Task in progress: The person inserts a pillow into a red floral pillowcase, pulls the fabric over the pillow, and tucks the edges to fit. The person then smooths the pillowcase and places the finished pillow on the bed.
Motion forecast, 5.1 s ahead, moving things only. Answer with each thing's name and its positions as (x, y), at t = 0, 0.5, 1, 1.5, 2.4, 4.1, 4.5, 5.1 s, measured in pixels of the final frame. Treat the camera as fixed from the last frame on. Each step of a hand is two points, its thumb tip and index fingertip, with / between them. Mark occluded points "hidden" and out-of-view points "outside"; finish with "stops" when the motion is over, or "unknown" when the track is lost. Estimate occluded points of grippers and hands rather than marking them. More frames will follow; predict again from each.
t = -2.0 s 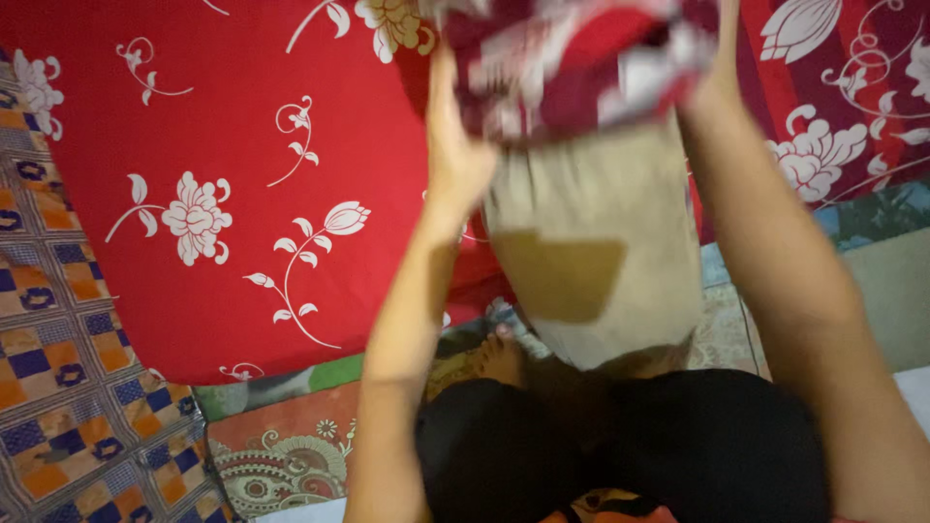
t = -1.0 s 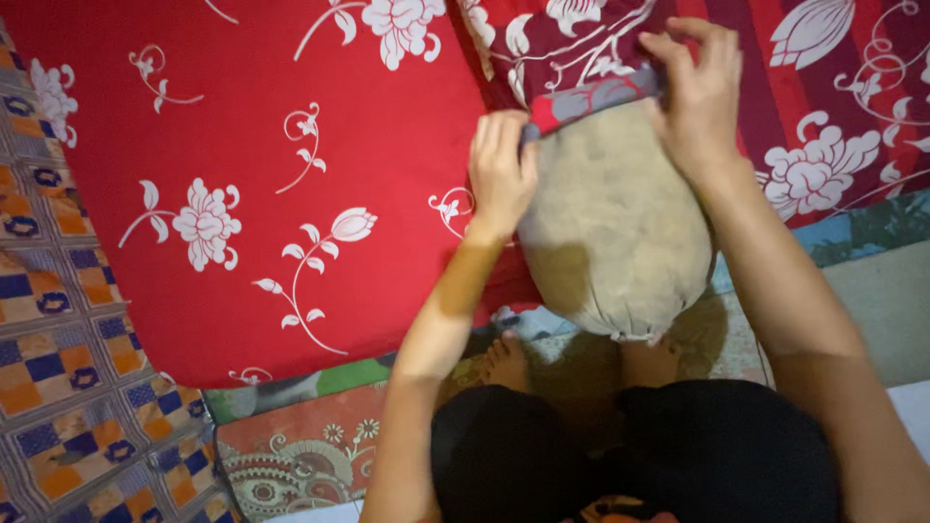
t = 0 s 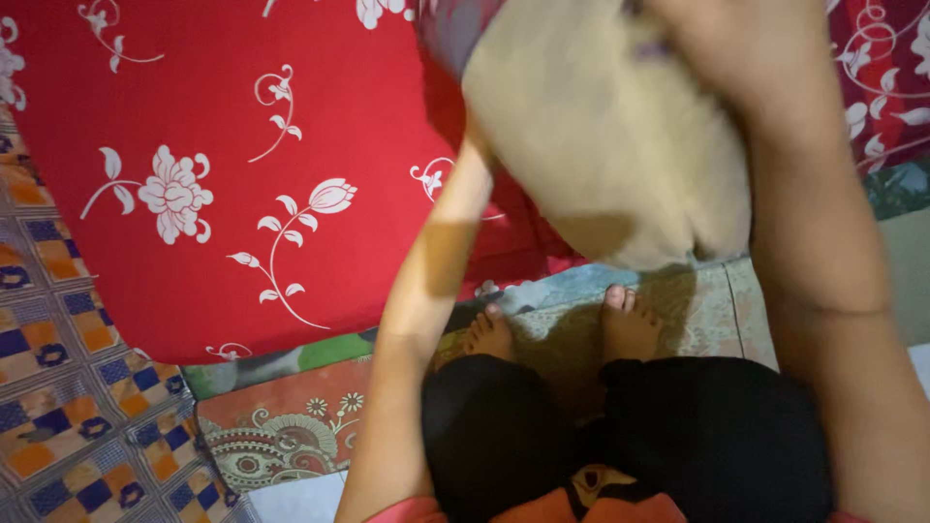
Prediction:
beige bolster pillow: (603, 123) (563, 202) (577, 229) (578, 240) (582, 238) (562, 184) (585, 202) (592, 240)
red floral pillowcase: (458, 32) (474, 51) (472, 69) (490, 58) (498, 62) (488, 29) (557, 48) (555, 70)
left hand: (503, 88)/(500, 65) (451, 149)/(429, 142) (508, 148)/(485, 110) (486, 159)/(492, 104) (473, 145)/(473, 80) (460, 93)/(438, 57) (497, 127)/(505, 91) (575, 174)/(562, 131)
right hand: (636, 40)/outside (552, 136)/(571, 85) (584, 87)/(577, 75) (554, 108)/(558, 74) (553, 103)/(551, 74) (571, 16)/outside (631, 53)/(630, 24) (632, 133)/(641, 126)

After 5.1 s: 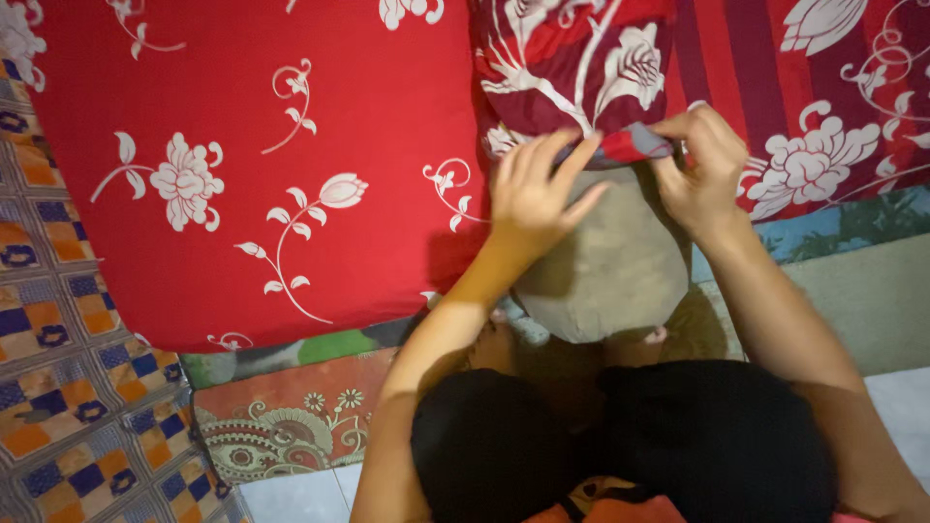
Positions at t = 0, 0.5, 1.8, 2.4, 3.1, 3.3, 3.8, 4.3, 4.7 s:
beige bolster pillow: (603, 244) (590, 233) (595, 267) (594, 281) (584, 224) (581, 238) (569, 238) (584, 229) (574, 232)
red floral pillowcase: (574, 73) (569, 82) (588, 102) (589, 99) (524, 65) (528, 74) (542, 55) (567, 44) (559, 43)
left hand: (589, 177)/(579, 133) (480, 176)/(473, 142) (488, 199)/(483, 179) (513, 209)/(503, 170) (481, 185)/(464, 155) (477, 186)/(454, 138) (514, 128)/(512, 79) (525, 95)/(530, 36) (512, 86)/(521, 45)
right hand: (647, 139)/(657, 132) (675, 137)/(680, 106) (705, 161)/(714, 151) outside (572, 29)/(577, 7) (601, 112)/(600, 56) (604, 96)/(592, 60) (607, 67)/(613, 51) (604, 86)/(607, 66)

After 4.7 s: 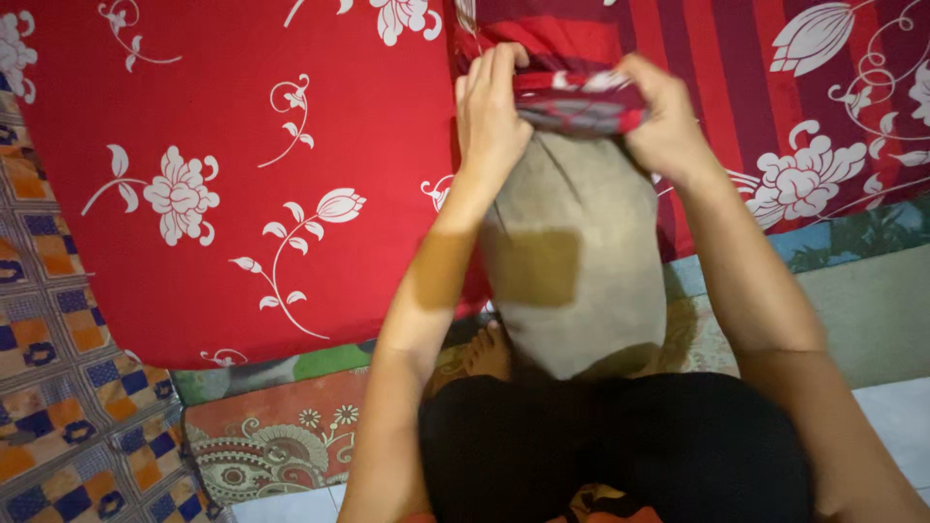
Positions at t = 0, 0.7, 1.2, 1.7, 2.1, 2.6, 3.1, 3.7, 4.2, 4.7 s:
beige bolster pillow: (574, 247) (594, 243) (592, 107) (569, 135) (570, 147) (565, 160) (558, 174) (560, 203) (516, 210) (483, 227)
red floral pillowcase: (559, 61) (565, 83) (565, 56) (564, 17) (560, 37) (549, 24) (545, 48) (527, 43) (483, 66) (456, 86)
left hand: (512, 102)/(522, 63) (515, 193)/(507, 161) (474, 73)/(458, 39) (481, 43)/(477, 23) (470, 86)/(464, 64) (492, 84)/(502, 81) (461, 122)/(447, 105) (530, 108)/(531, 83) (431, 145)/(425, 120) (391, 170)/(376, 147)
right hand: (603, 103)/(607, 84) (627, 150)/(618, 144) (648, 36)/(652, 25) unknown

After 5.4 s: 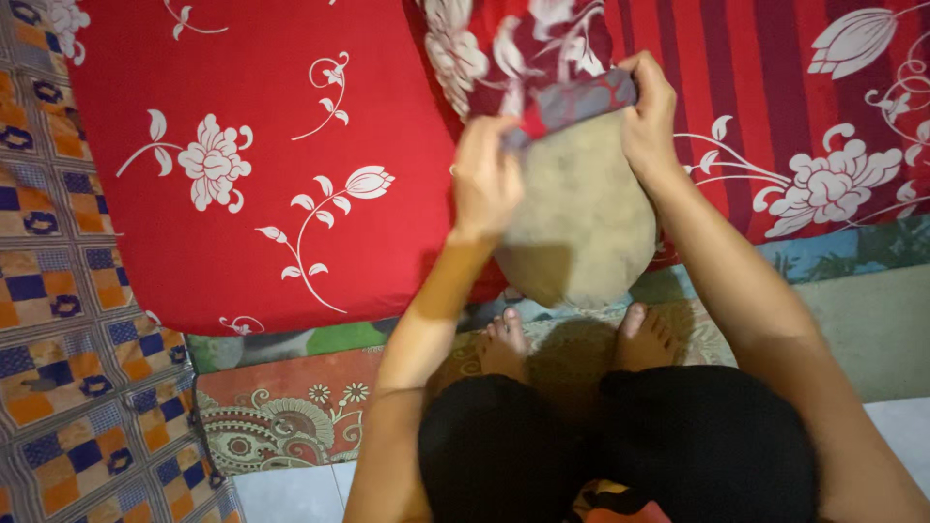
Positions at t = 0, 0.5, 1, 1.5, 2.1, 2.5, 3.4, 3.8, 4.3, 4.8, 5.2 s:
beige bolster pillow: (578, 208) (571, 234) (613, 269) (616, 307) (611, 323) (614, 332) (618, 327) (609, 332) (609, 338) stops
red floral pillowcase: (523, 61) (509, 89) (562, 98) (569, 121) (562, 136) (577, 145) (589, 145) (591, 145) (588, 151) (597, 152) (597, 152)
left hand: (522, 154)/(521, 126) (487, 179)/(481, 172) (520, 214)/(507, 153) (480, 84)/(457, 87) (483, 132)/(487, 146) (508, 171)/(507, 177) (546, 134)/(541, 130) (505, 140)/(504, 133) (498, 171)/(503, 158) (530, 121)/(512, 93) (537, 130)/(536, 129)
right hand: (627, 97)/(625, 78) (605, 138)/(612, 119) (699, 141)/(679, 126) (614, 7)/(631, 10) (630, 115)/(633, 125) (674, 131)/(676, 146) (670, 88)/(677, 90) (671, 101)/(674, 105) (661, 146)/(664, 115) (690, 60)/(686, 54) (685, 84)/(681, 87)

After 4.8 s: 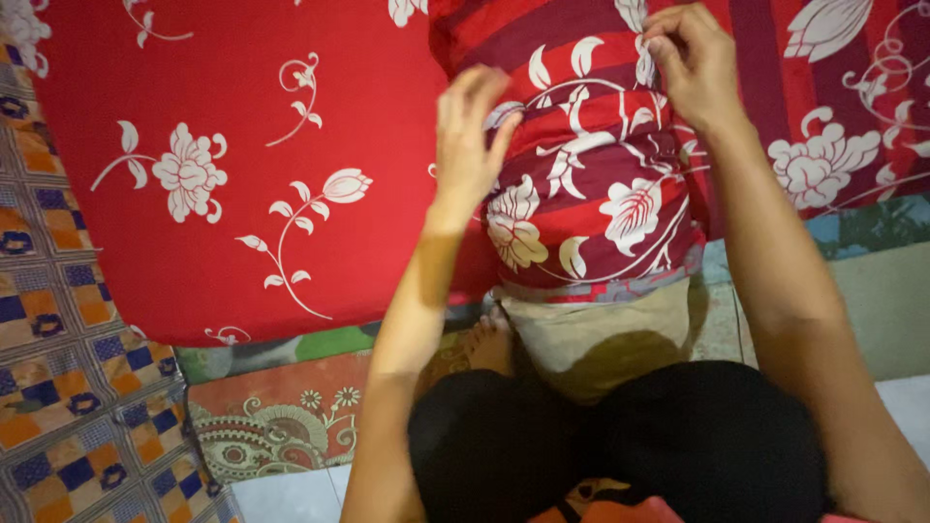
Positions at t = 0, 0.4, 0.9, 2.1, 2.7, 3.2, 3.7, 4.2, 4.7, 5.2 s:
beige bolster pillow: (599, 337) (598, 341) (590, 341) (592, 352) (595, 355) (590, 350) (587, 356) (588, 352) (584, 363) (585, 355)
red floral pillowcase: (574, 148) (576, 148) (570, 144) (567, 152) (571, 149) (558, 145) (554, 143) (548, 140) (549, 151) (551, 148)
left hand: (503, 120)/(483, 93) (512, 128)/(511, 127) (478, 136)/(474, 122) (475, 118)/(465, 90) (531, 163)/(525, 159) (494, 145)/(499, 142) outside (453, 97)/(469, 85) (467, 158)/(474, 137) (466, 158)/(465, 138)
right hand: (665, 49)/(662, 43) (662, 74)/(658, 77) (639, 89)/(643, 56) (670, 98)/(668, 76) (629, 64)/(642, 68) (635, 70)/(641, 51) outside (629, 6)/outside (613, 120)/(615, 89) (640, 44)/(638, 51)

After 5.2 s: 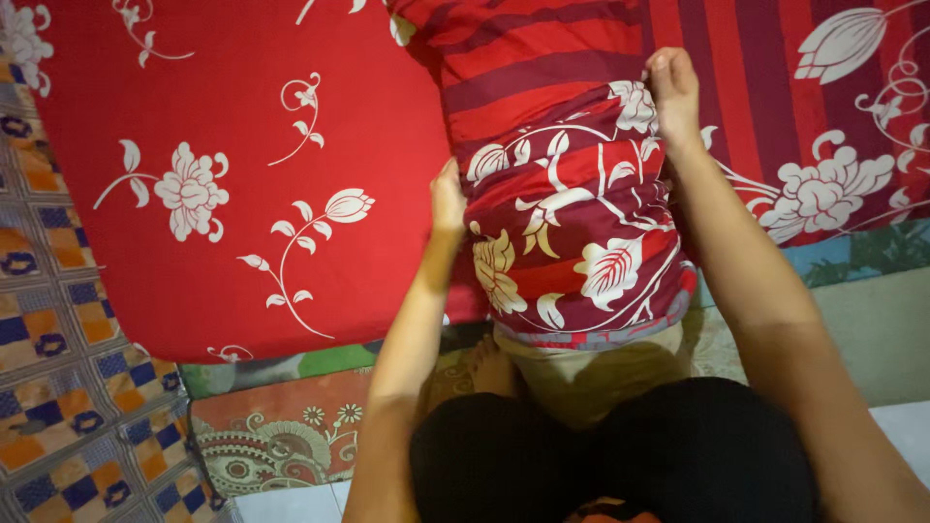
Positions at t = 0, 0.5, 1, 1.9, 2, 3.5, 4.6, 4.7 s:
beige bolster pillow: (590, 378) (588, 380) (595, 392) (589, 384) (592, 381) (590, 374) (566, 394) (568, 387)
red floral pillowcase: (555, 167) (552, 169) (567, 170) (593, 165) (590, 170) (594, 166) (575, 179) (575, 167)
left hand: (469, 177)/(468, 157) (452, 171)/(463, 190) (481, 220)/(485, 189) (527, 193)/(521, 182) (539, 212)/(531, 204) (577, 157)/(560, 154) (485, 164)/(496, 148) (485, 152)/(490, 120)
right hand: (646, 62)/(644, 69) (620, 60)/(626, 55) (669, 89)/(662, 80) (636, 159)/(630, 155) (655, 139)/(649, 134) (662, 82)/(667, 113) (657, 149)/(654, 133) (694, 111)/(658, 130)

